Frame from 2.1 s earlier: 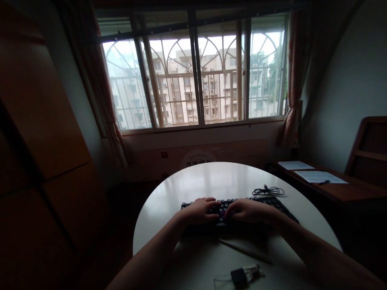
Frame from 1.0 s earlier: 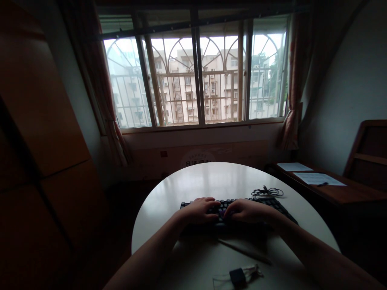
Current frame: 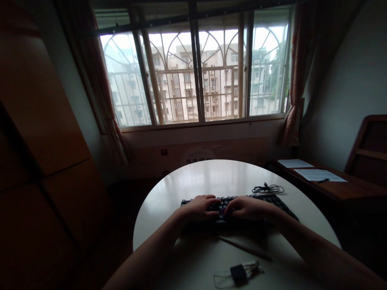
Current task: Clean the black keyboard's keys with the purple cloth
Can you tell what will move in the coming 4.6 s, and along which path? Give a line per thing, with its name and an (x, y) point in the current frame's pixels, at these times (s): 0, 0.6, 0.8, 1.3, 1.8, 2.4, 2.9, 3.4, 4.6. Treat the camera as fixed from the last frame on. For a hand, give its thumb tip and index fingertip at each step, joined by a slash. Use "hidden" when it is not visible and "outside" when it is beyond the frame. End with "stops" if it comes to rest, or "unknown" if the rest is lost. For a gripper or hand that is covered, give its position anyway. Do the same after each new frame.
left hand: (218, 216)/(223, 202) (218, 216)/(223, 202) (218, 216)/(223, 202) (219, 217)/(222, 201) (225, 219)/(228, 203) (225, 218)/(228, 202) (227, 218)/(227, 202) (226, 219)/(228, 214) (225, 220)/(228, 217)
right hand: (233, 215)/(224, 216) (233, 217)/(225, 218) (234, 217)/(226, 219) (233, 218)/(225, 220) (235, 217)/(227, 221) (236, 216)/(229, 219) stops

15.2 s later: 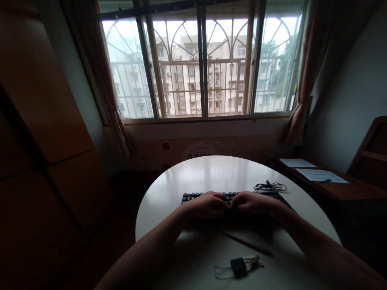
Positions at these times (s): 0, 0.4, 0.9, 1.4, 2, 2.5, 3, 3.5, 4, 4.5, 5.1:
purple cloth: (230, 206) (230, 206) (230, 206) (230, 206) (230, 207) (233, 208) (233, 207) (244, 209) (238, 208) stops
left hand: (222, 216)/(230, 211) (222, 216)/(229, 211) (222, 216)/(230, 211) (222, 216)/(230, 211) (223, 216)/(230, 211) (222, 216)/(230, 211) (224, 215)/(232, 211) (225, 214)/(232, 212) (225, 214)/(233, 212) (222, 206)/(227, 205) (220, 205)/(226, 205)
right hand: (238, 210)/(230, 211) (237, 209)/(230, 211) (238, 210)/(230, 212) (238, 210)/(230, 211) (239, 210)/(231, 212) (241, 212)/(233, 214) (242, 214)/(234, 214) (251, 212)/(244, 212) (246, 211)/(238, 211) stops

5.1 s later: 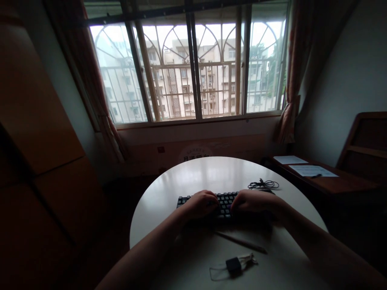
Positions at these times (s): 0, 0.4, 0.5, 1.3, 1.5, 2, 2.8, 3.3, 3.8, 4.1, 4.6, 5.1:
purple cloth: (232, 208) (232, 208) (233, 209) (233, 209) (232, 209) (235, 206) (243, 208) (248, 206) (245, 206) (245, 206) (250, 200) (250, 200)
left hand: (216, 208)/(221, 207) (217, 208)/(222, 207) (217, 208)/(221, 208) (216, 209)/(221, 208) (216, 209)/(221, 208) (216, 209)/(221, 208) (216, 209)/(221, 208) (215, 209)/(221, 208) (216, 209)/(221, 208) (216, 209)/(221, 208) (221, 212)/(226, 211) (224, 217)/(230, 210)
right hand: (238, 210)/(231, 213) (238, 210)/(230, 212) (239, 212)/(231, 213) (240, 212)/(233, 215) (239, 211)/(231, 213) (242, 211)/(235, 212) (249, 212)/(243, 212) (255, 209)/(248, 211) (251, 209)/(244, 211) (251, 210)/(244, 213) (254, 200)/(248, 198) (251, 200)/(249, 199)

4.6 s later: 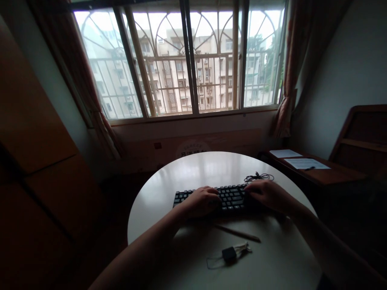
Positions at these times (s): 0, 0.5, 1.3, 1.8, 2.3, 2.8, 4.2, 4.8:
purple cloth: (246, 193) (245, 192) (232, 198) (241, 197) (266, 181) (237, 198) (234, 197) (246, 193)
left hand: (217, 205)/(222, 204) (220, 210)/(226, 203) (219, 211)/(225, 198) (213, 203)/(217, 192) stops
right hand: (249, 192)/(243, 190) (247, 192)/(245, 192) (237, 206)/(231, 205) (245, 201)/(244, 203) (277, 167)/(278, 179) (241, 204)/(243, 208) (237, 208)/(229, 205) (249, 203)/(249, 209)

